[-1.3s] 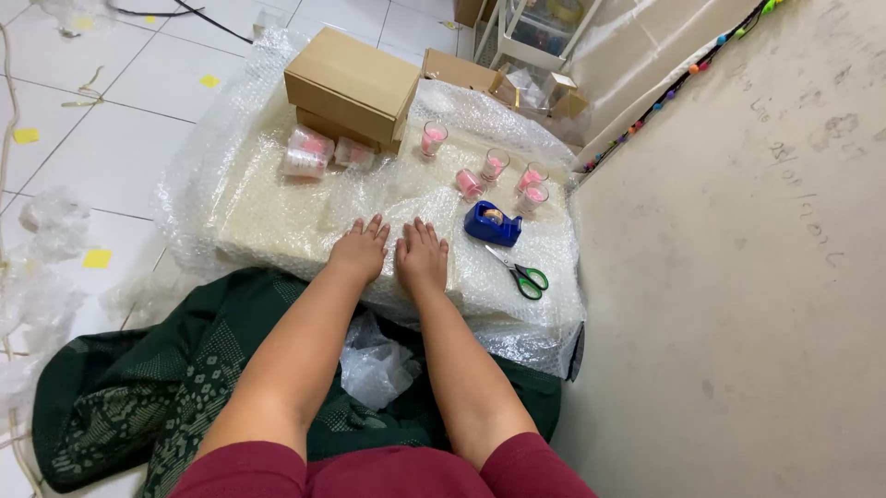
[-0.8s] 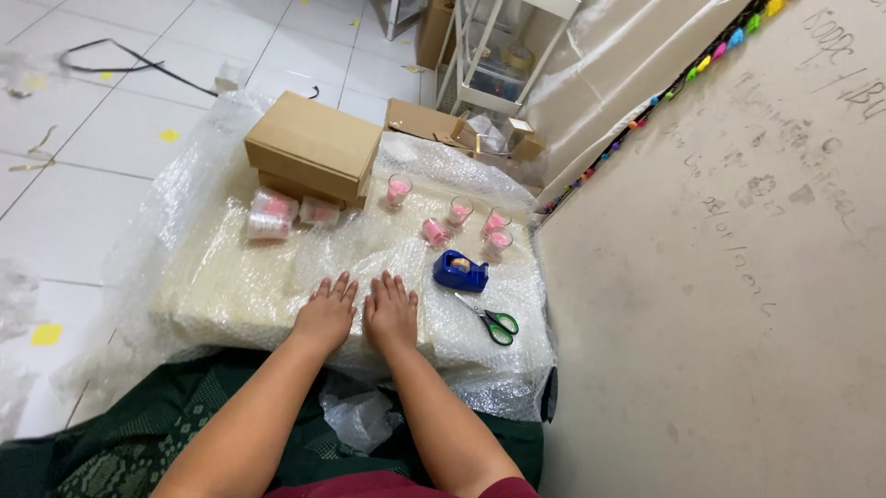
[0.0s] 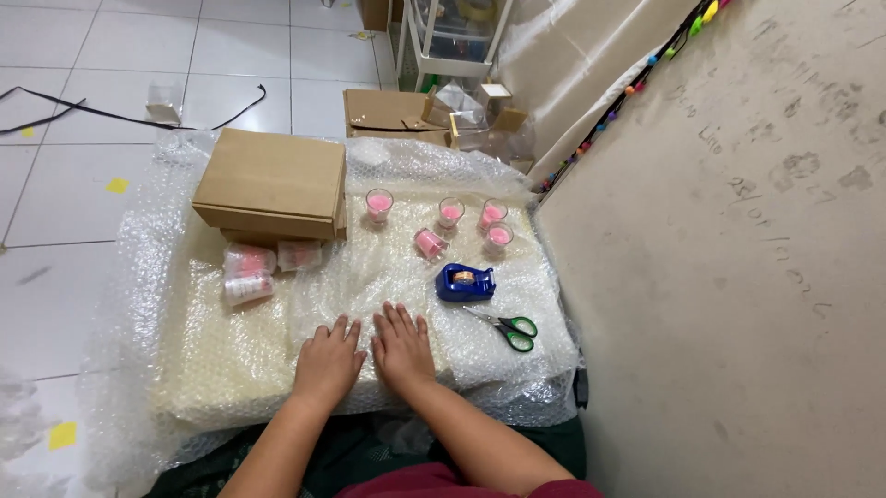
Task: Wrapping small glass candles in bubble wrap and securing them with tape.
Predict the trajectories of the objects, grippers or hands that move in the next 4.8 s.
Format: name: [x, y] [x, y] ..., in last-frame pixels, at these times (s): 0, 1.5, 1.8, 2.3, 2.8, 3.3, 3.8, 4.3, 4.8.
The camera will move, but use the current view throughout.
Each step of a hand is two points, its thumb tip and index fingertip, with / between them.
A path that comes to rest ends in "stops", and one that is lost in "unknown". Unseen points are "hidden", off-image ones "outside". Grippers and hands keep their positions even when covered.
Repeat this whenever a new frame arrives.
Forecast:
pink candle in small glass: [431, 245] [431, 245] [425, 254] [403, 300] [360, 351] [364, 354] stops
left hand: [364, 355]/[357, 323] [353, 364]/[352, 331] [357, 364]/[354, 333] [355, 368]/[351, 335] [354, 372]/[346, 325] [353, 374]/[342, 323] [300, 351]/[296, 321] [290, 381]/[262, 345] [282, 381]/[264, 343]
right hand: [373, 340]/[377, 316] [425, 277]/[447, 251] [417, 266]/[439, 259] [394, 313]/[415, 272] [364, 374]/[359, 330] [373, 371]/[371, 338] [381, 369]/[381, 336] [381, 370]/[383, 339] [379, 375]/[386, 345]

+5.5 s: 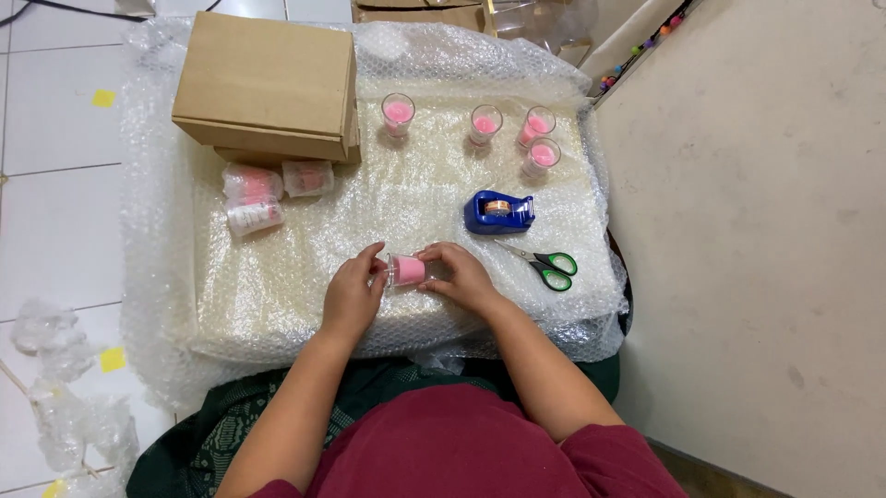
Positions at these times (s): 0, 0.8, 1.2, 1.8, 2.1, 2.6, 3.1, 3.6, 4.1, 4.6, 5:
green and black scissors: [543, 264] [543, 264] [543, 264] [538, 256] [534, 254] [469, 279] [460, 279] [454, 277] [461, 269] [518, 255] [507, 251]
left hand: [384, 279]/[381, 246] [394, 269]/[396, 246] [388, 258]/[394, 235] [407, 259]/[418, 248] [404, 256]/[418, 239] [404, 258]/[420, 235] [407, 257]/[422, 234] [407, 261]/[419, 237] [401, 250]/[415, 234] [378, 312]/[394, 301] [392, 288]/[389, 281]
right hand: [418, 292]/[424, 262] [415, 291]/[411, 255] [411, 293]/[417, 251] [551, 278]/[552, 265] [542, 278]/[547, 266] [482, 297]/[486, 279] [471, 300]/[480, 276] [464, 299]/[476, 278] [472, 291]/[481, 271] [530, 280]/[538, 250] [510, 265]/[510, 244]

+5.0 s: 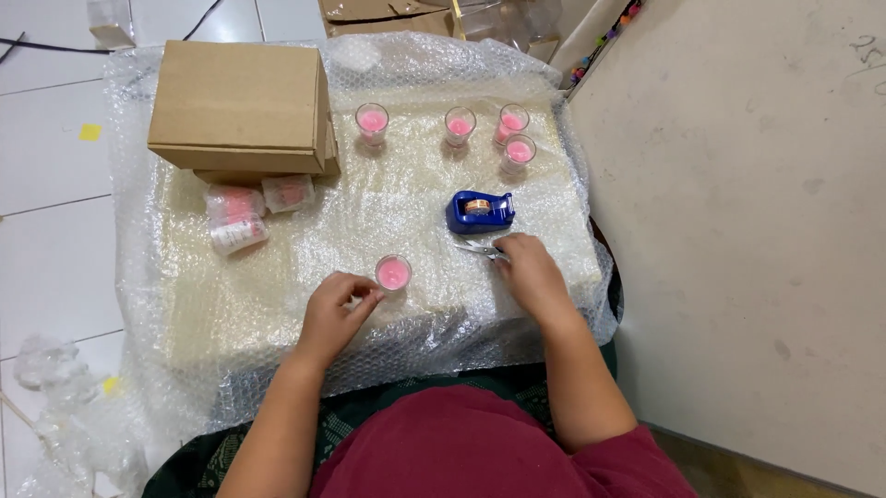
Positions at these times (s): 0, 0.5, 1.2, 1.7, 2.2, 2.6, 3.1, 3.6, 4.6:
small bubble wrap sheet: [381, 250] [381, 250] [381, 250] [381, 250] [381, 250] [381, 250] [381, 250] [381, 250] [393, 269]
left hand: [381, 297]/[377, 290] [385, 318]/[368, 267] [418, 289]/[394, 229] [381, 291]/[379, 256] [386, 299]/[381, 261] [382, 299]/[382, 264] [387, 303]/[394, 277] [395, 308]/[397, 277] [391, 319]/[391, 264]
right hand: [496, 265]/[494, 244] [435, 318]/[431, 287] [441, 308]/[443, 299] [441, 306]/[444, 298] [442, 305]/[446, 301] [444, 306]/[448, 300] [453, 315]/[450, 285] [454, 307]/[452, 293] [413, 287]/[406, 284]

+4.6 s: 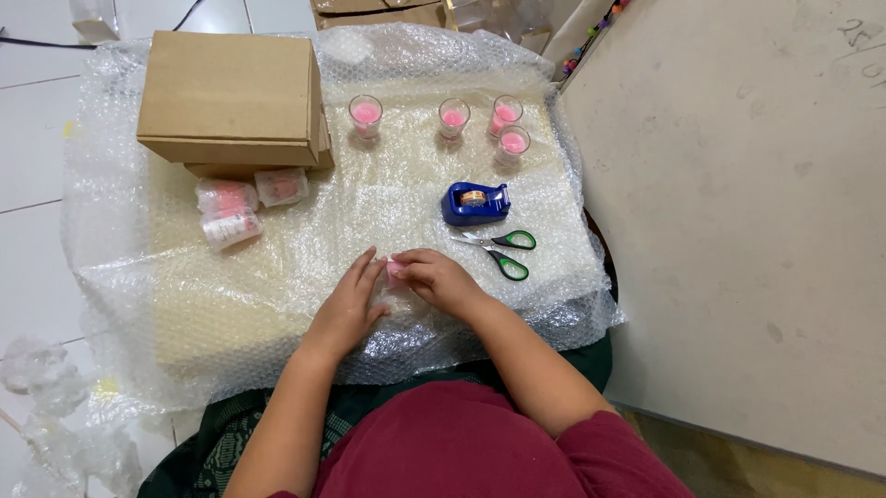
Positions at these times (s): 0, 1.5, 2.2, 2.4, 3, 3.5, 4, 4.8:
pink candle in small glass: [396, 271] [393, 259] stops
small bubble wrap sheet: [388, 256] [389, 249] [394, 245] [394, 243] [388, 240] stops
left hand: [386, 312]/[385, 258] [390, 274]/[389, 248] [397, 268]/[393, 261] [394, 267]/[392, 260] stops
right hand: [407, 281]/[400, 277] [403, 261]/[404, 248] [407, 250]/[404, 244] [426, 279]/[415, 241] [500, 190]/[501, 188] [488, 196]/[499, 197] [514, 182]/[516, 186] [511, 196]/[516, 198]

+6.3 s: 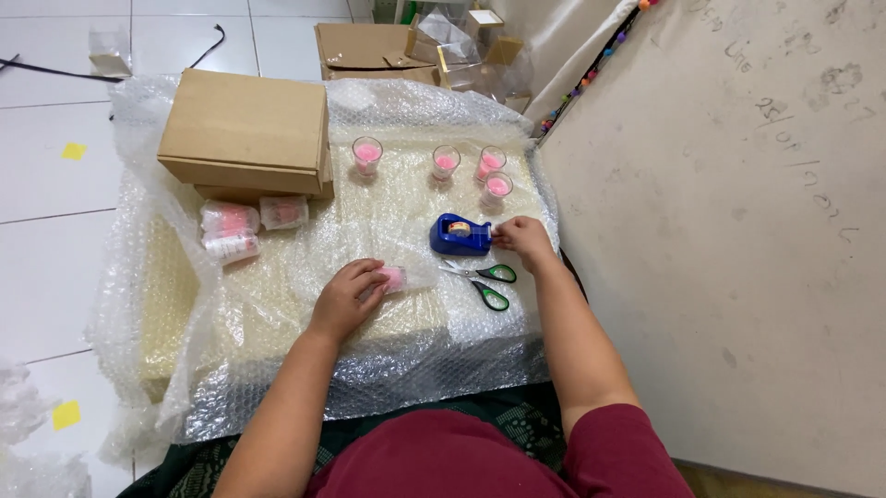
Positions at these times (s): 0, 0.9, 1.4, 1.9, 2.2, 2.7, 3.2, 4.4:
strip of clear tape: [490, 232] [384, 275] [386, 272] [389, 274] [386, 271] hidden hidden hidden
left hand: [383, 286]/[385, 282] [382, 295]/[373, 270] [385, 292]/[371, 269] [389, 294]/[382, 271] [395, 291]/[383, 267] [383, 297]/[381, 267] [383, 300]/[388, 272] [285, 272]/[271, 243]
right hand: [497, 228]/[499, 231] [404, 286]/[405, 286] [397, 286]/[394, 269] [393, 281]/[391, 273] [387, 275]/[385, 271] [405, 227]/[395, 224] [411, 248]/[402, 241] [401, 282]/[399, 257]

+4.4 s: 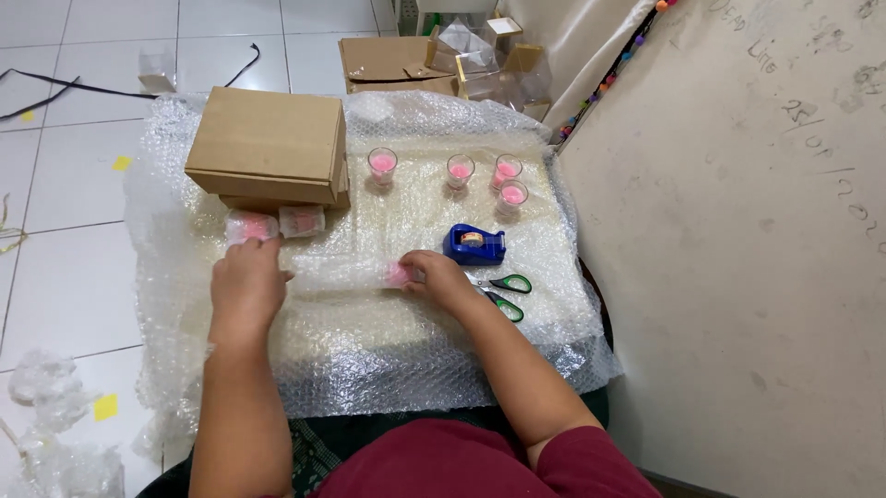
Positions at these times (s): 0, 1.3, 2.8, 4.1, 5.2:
small bubble wrap sheet: [374, 274] [384, 273] [387, 282] stops
left hand: [290, 279]/[278, 250] [384, 272]/[389, 274] [373, 296]/[384, 267] [387, 297]/[389, 286] [388, 296]/[387, 286]
right hand: [405, 291]/[403, 266] [389, 238]/[398, 240] [393, 283]/[395, 279] [425, 279]/[426, 284] [503, 229]/[506, 230]

